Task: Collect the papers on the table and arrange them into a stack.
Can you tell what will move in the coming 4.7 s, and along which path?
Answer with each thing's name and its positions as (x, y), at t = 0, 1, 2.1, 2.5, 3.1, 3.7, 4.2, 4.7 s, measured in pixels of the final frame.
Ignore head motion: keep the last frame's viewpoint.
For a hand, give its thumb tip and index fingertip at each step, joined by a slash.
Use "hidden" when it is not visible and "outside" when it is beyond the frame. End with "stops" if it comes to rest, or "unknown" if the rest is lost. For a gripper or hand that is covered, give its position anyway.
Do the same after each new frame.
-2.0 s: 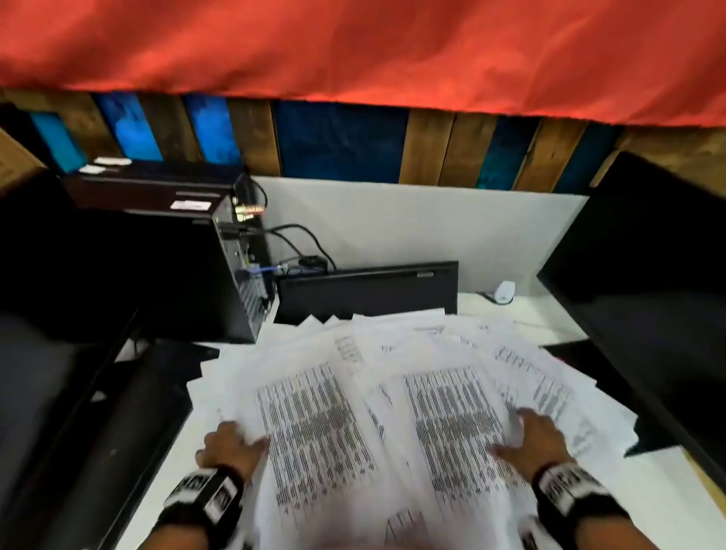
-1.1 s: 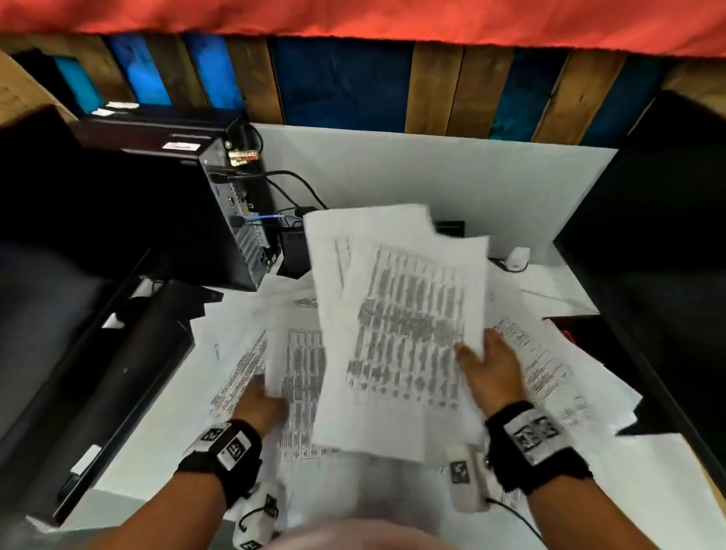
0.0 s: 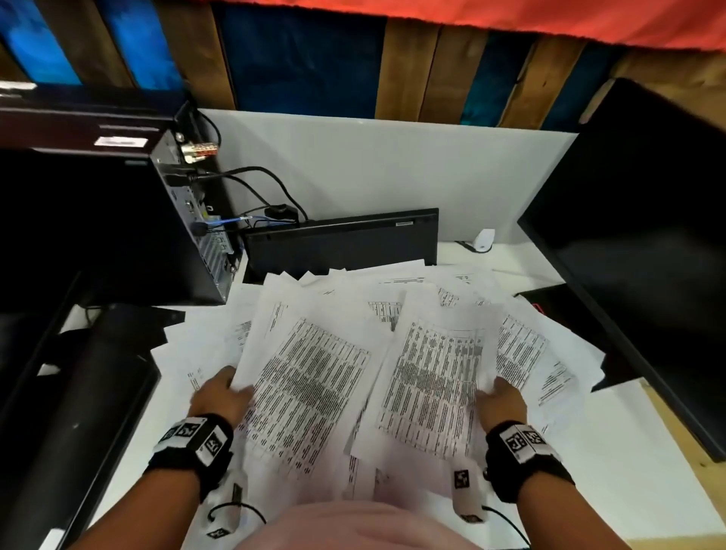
stack of printed papers: (309, 386) (347, 328) (437, 366) (411, 355) (347, 333) (315, 369) (325, 371) (296, 380)
few printed sheets: hidden (507, 351) (507, 351) (507, 351) (507, 351) (507, 351) (468, 360) (383, 340)
left hand: (253, 387)/(246, 379) (326, 363)/(314, 323) (294, 331)/(266, 296) (311, 362)/(280, 324) (282, 335)/(264, 320) (271, 396)/(261, 376) (286, 401)/(274, 380) (279, 377)/(270, 373)
right hand: (481, 392)/(490, 385) (472, 390)/(475, 378) (481, 401)/(486, 378) (453, 379)/(459, 363) (374, 355)/(398, 354) (434, 365)/(446, 367) (505, 373)/(519, 372) (437, 322)/(447, 305)

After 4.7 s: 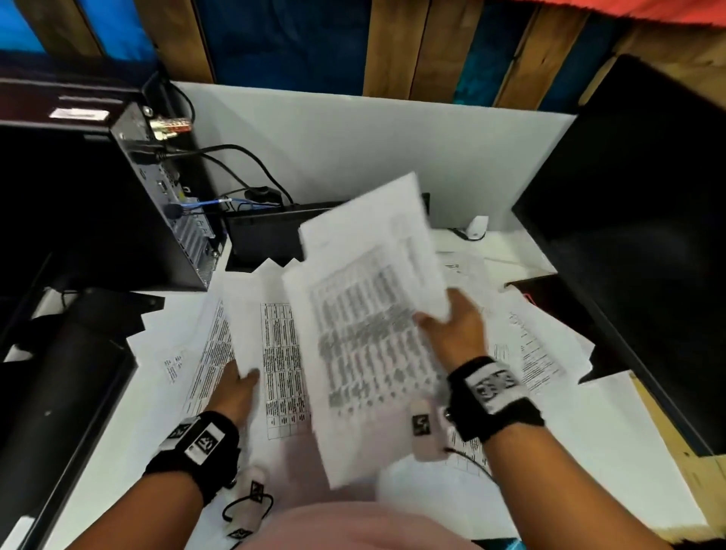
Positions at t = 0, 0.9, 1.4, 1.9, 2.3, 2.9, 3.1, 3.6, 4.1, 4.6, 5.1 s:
stack of printed papers: (278, 369) (327, 383) (351, 369) (312, 361) (299, 361) (302, 371) (302, 371) (310, 374) (316, 383) stops
few printed sheets: hidden (480, 365) (480, 365) (480, 365) (449, 365) (407, 330) (422, 269) hidden hidden hidden hidden
few printed sheets: hidden hidden hidden hidden hidden hidden hidden (411, 326) (403, 328) (429, 299) (427, 291)
left hand: (259, 366)/(251, 361) (279, 401)/(261, 381) (312, 384)/(299, 345) (272, 384)/(258, 376) (252, 379)/(240, 373) (256, 381)/(228, 361) (258, 381)/(232, 362) (267, 343)/(258, 347) (263, 389)/(244, 366) stops
right hand: (420, 311)/(432, 295) (439, 361)/(431, 361) (382, 380)/(399, 346) (451, 377)/(523, 376) (458, 359)/(526, 375) (455, 336)/(462, 340) (488, 269)/(490, 265) (369, 326)/(379, 328) (415, 346)/(449, 348) (450, 332)/(459, 317) (435, 339)/(440, 314)

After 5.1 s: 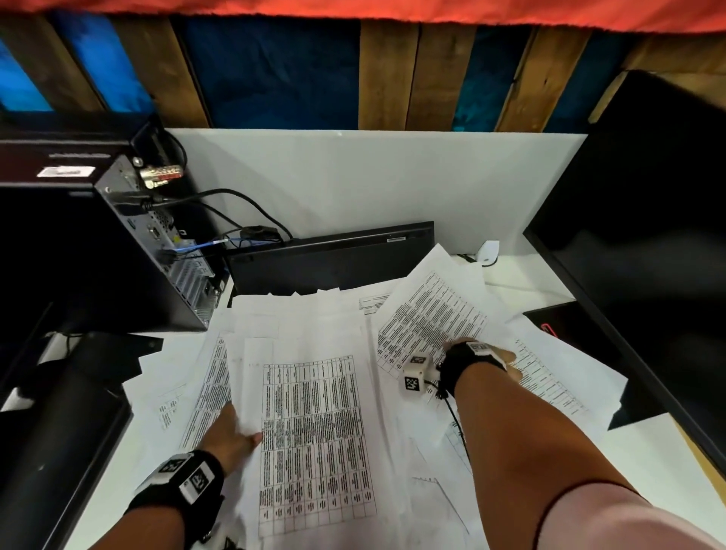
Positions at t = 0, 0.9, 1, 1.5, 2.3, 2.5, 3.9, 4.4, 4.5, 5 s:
stack of printed papers: (315, 431) (281, 423) (283, 423) (314, 399) (320, 398) (287, 403) (292, 408) (271, 422) (315, 407) (317, 428)
few printed sheets: (433, 327) (372, 363) (352, 388) hidden hidden hidden hidden hidden hidden hidden
few printed sheets: (550, 380) (550, 380) (550, 380) (507, 410) (465, 315) (361, 411) hidden hidden hidden hidden
few printed sheets: hidden hidden hidden hidden hidden (498, 380) (431, 319) (353, 346) (325, 375) hidden
left hand: (261, 435)/(240, 413) (249, 414)/(246, 407) (251, 399)/(246, 399) (280, 441)/(247, 413) (285, 435)/(252, 415) (276, 407)/(253, 409) (256, 442)/(241, 409) (248, 397)/(249, 399) (260, 397)/(255, 403) (281, 430)/(261, 412)
right hand: (443, 380)/(450, 350) (404, 328)/(413, 304) (383, 361)/(406, 328) (505, 399)/(571, 432) (529, 284)/(529, 263) (425, 359)/(423, 330) (474, 340)/(480, 329) (409, 343)/(419, 324) (379, 378)/(394, 355) (379, 411)/(383, 407)

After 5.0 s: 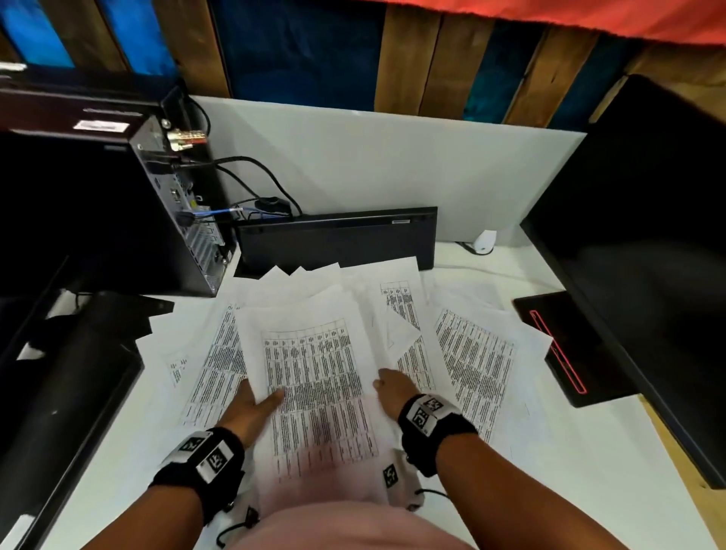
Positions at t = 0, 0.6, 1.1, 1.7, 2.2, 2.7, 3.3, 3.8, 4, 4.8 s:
stack of printed papers: (318, 391) (317, 365) (317, 371) (327, 377) (268, 366) (266, 378) (278, 377) (288, 374) (290, 378) (291, 395)
few printed sheets: (476, 365) (479, 361) (530, 238) hidden hidden hidden hidden hidden hidden hidden
few printed sheets: hidden hidden hidden hidden (374, 347) (369, 344) (403, 380) (404, 378) (430, 290) (338, 400)
left hand: (284, 390)/(264, 375) (290, 377)/(252, 358) (281, 396)/(254, 360) (292, 376)/(274, 365) (220, 395)/(212, 364) (217, 406)/(212, 371) (230, 403)/(226, 368) (242, 402)/(232, 367) (244, 406)/(234, 371) (261, 402)/(244, 375)
right hand: (376, 379)/(379, 377) (477, 374)/(521, 381) (592, 242)/(585, 236) (379, 359)/(395, 349) (378, 343)/(409, 348) (394, 329)/(409, 323) (418, 297)/(433, 299) (419, 358)/(428, 349) (476, 274)/(479, 266) (385, 357)/(391, 351)

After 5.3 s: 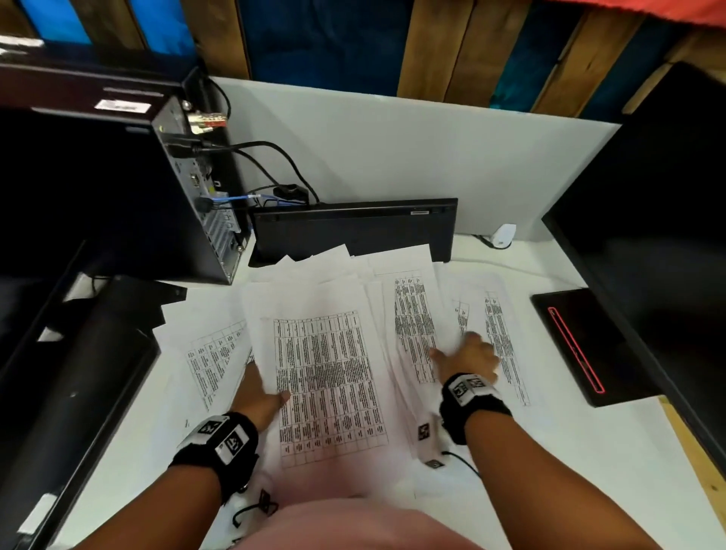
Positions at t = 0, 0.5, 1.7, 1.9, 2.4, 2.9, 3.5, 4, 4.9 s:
stack of printed papers: (327, 380) (328, 380) (327, 370) (330, 375) (330, 376) (342, 378) (345, 381) (343, 379) (350, 366)
few printed sheets: hidden hidden (438, 335) (438, 335) (438, 335) (474, 344) (498, 363) (506, 346) hidden
left hand: (289, 392)/(264, 359) (292, 392)/(270, 360) (282, 381)/(264, 348) (293, 383)/(259, 342) (296, 388)/(272, 346) (308, 394)/(288, 351) (311, 393)/(288, 352) (311, 394)/(284, 353) (317, 390)/(295, 348)
right hand: (425, 349)/(462, 341) (440, 341)/(446, 332) (423, 338)/(427, 352) (404, 349)/(401, 344) (447, 346)/(497, 344) (464, 348)/(477, 348) (495, 376)/(537, 377) (529, 345)/(531, 340) (380, 387)/(409, 357)

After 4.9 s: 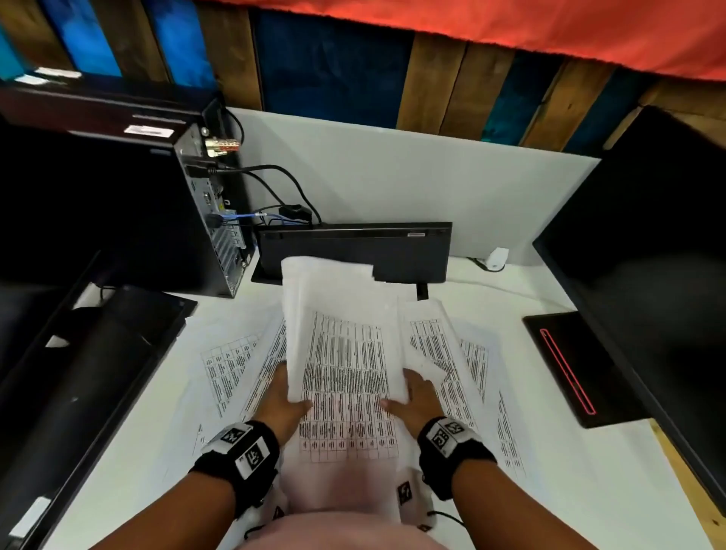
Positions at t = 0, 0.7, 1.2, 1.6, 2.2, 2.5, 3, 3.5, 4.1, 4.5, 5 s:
stack of printed papers: (346, 380) (382, 351) (359, 394) (364, 387) (406, 387) (407, 392) (410, 394) (408, 407) (407, 400) stops
printed sheet: (263, 369) (263, 369) (263, 369) (263, 369) (311, 385) (309, 389) (374, 290) (421, 410) hidden hidden hidden
bunch of printed sheets: (227, 372) (227, 372) (227, 372) (227, 372) (227, 372) (227, 372) (227, 372) (227, 372) (266, 402) (278, 385) (206, 252)
left hand: (312, 402)/(293, 360) (335, 378)/(322, 329) (306, 397)/(299, 386) (323, 414)/(306, 372) (298, 374)/(283, 354) (289, 399)/(247, 374) (329, 287)/(326, 290) (362, 401)/(360, 388) (252, 397)/(173, 408) (245, 392)/(234, 385) (155, 274)/(149, 249)
right hand: (375, 402)/(404, 373) (434, 352)/(440, 347) (439, 409)/(440, 402) (437, 363)/(428, 388) (438, 387)/(446, 383) (437, 393)/(456, 396) (441, 396)/(456, 397) (475, 366)/(467, 384) (442, 404)/(453, 392) (440, 402)/(451, 392) (439, 399)/(448, 392)

